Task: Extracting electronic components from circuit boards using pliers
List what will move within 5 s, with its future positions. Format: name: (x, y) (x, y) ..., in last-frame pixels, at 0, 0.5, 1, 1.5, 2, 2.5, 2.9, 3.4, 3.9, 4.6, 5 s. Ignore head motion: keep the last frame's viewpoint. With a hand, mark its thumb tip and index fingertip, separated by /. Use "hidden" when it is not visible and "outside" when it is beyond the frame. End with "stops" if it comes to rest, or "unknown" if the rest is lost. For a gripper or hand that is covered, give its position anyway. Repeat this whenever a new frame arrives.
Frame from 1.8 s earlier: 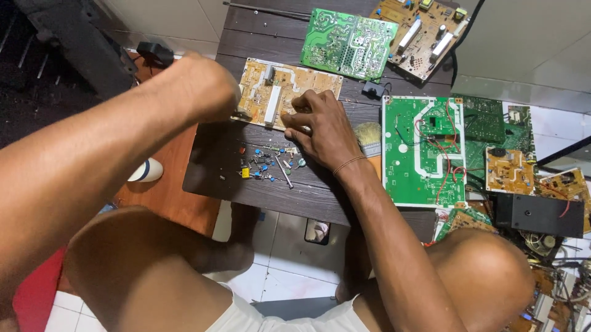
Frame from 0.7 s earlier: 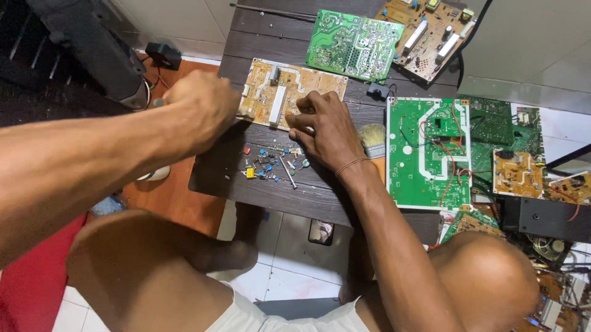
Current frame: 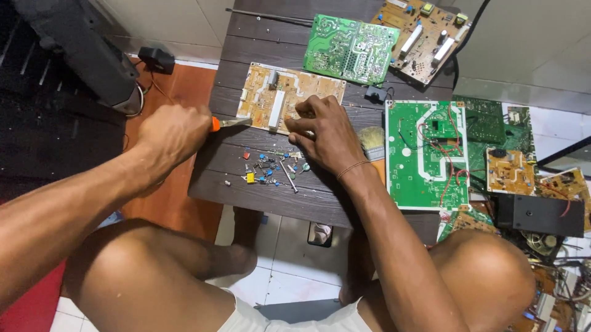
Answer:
orange-handled pliers: (212, 124) (215, 122) (224, 121) (233, 113) (200, 89) (196, 109) (213, 116) (199, 111) (203, 89) (201, 90) (203, 85)
left hand: (190, 123)/(189, 125) (192, 121)/(193, 124) (228, 118)/(218, 126) (217, 115)/(217, 106) (217, 134)/(212, 121) (202, 106)/(204, 121) (197, 108)/(189, 120) (204, 106)/(205, 110) (235, 109)/(221, 105) (226, 94)/(207, 85) (224, 88)/(211, 77)

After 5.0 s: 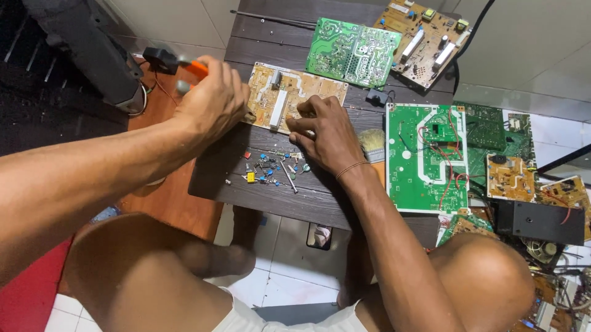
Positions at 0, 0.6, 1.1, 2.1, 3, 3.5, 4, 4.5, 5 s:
orange-handled pliers: (207, 83) (203, 123) (231, 83) (209, 120) (215, 126) (205, 116) (225, 127) (216, 117) (212, 100)
left hand: (228, 86)/(216, 75) (212, 114)/(206, 114) (222, 82)/(241, 69) (209, 109)/(207, 115) (207, 127)/(211, 128) (206, 113)/(203, 101) (215, 138)/(208, 136) (217, 96)/(209, 107) (233, 130)/(213, 116)

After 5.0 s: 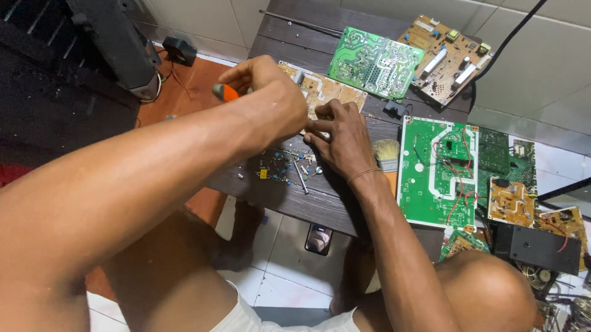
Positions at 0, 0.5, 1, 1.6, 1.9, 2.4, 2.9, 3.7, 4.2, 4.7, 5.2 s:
orange-handled pliers: (235, 96) (249, 106) (235, 118) (225, 104) (235, 110) (225, 96) (250, 106) (215, 103) (232, 109) (225, 83) (219, 33)
left hand: (252, 127)/(234, 112) (248, 107)/(238, 103) (215, 113)/(211, 121) (226, 97)/(228, 93) (220, 105)/(218, 114) (230, 113)/(229, 111) (235, 103)/(225, 117) (233, 112)/(226, 109) (226, 96)/(221, 103) (238, 81)/(240, 76) (209, 12)/(211, 13)

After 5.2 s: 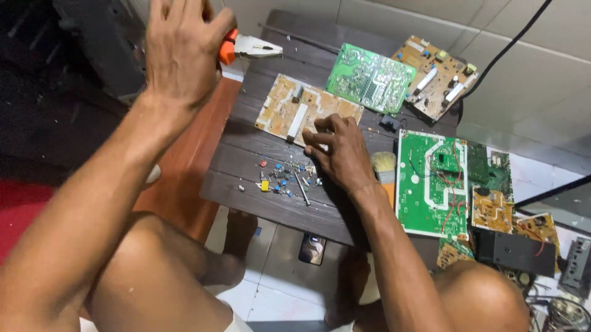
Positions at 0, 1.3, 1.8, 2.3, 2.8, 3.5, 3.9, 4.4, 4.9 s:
orange-handled pliers: (227, 46) (258, 95) (248, 95) (241, 96) (259, 84) (256, 101) (257, 99) (263, 116) (269, 118)
tan circuit board with a long white heatsink: (309, 113) (305, 115) (306, 115) (309, 114) (315, 111) (306, 112) (306, 112) (310, 121) (319, 121)
left hand: (218, 25)/(220, 27) (248, 100)/(246, 99) (246, 94)/(242, 99) (263, 97)/(250, 101) (255, 102)/(259, 100) (255, 90)/(243, 98) (242, 88)/(254, 87) (245, 116)/(245, 115) (258, 120)/(271, 111)
right hand: (305, 149)/(303, 139) (302, 149)/(299, 143) (303, 149)/(299, 142) (303, 149)/(301, 142) (303, 149)/(303, 141) (303, 148)/(302, 140) (302, 146)/(300, 141) (314, 155)/(312, 147) (302, 147)/(310, 119)

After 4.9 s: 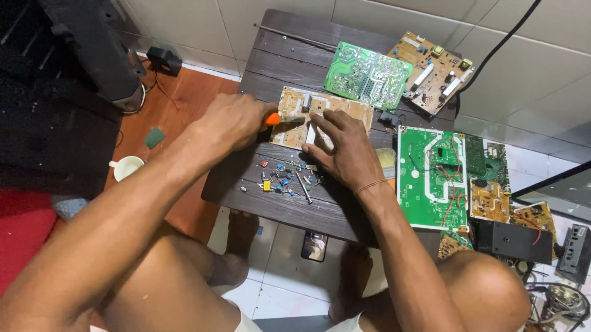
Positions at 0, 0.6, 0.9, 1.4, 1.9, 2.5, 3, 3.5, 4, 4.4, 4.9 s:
orange-handled pliers: (271, 119) (266, 119) (269, 129) (282, 141) (274, 139) (272, 121) (259, 110) (274, 99) (278, 122) (271, 124) (281, 125)
left hand: (260, 122)/(272, 113) (251, 118)/(263, 113) (254, 138)/(260, 126) (276, 140)/(263, 137) (269, 160)/(265, 135) (254, 124)/(255, 126) (286, 122)/(278, 117) (289, 110)/(277, 113) (267, 133)/(261, 130) (263, 136)/(258, 128) (274, 118)/(273, 118)

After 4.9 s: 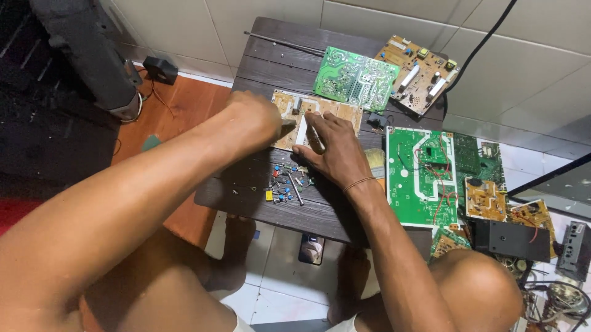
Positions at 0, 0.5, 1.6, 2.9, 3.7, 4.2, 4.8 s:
orange-handled pliers: (274, 127) (268, 101) (248, 92) (260, 122) (265, 121) (266, 127) (269, 105)
tan circuit board with a long white heatsink: (313, 124) (326, 120) (313, 122) stops
left hand: (267, 121)/(266, 120) (294, 129)/(280, 112) (238, 108)/(240, 89) (241, 130)/(243, 129) (247, 132)/(247, 127) (268, 127)/(270, 135) (256, 111)/(253, 117)
right hand: (297, 150)/(308, 116) (299, 148)/(315, 142) (298, 148)/(310, 115) stops

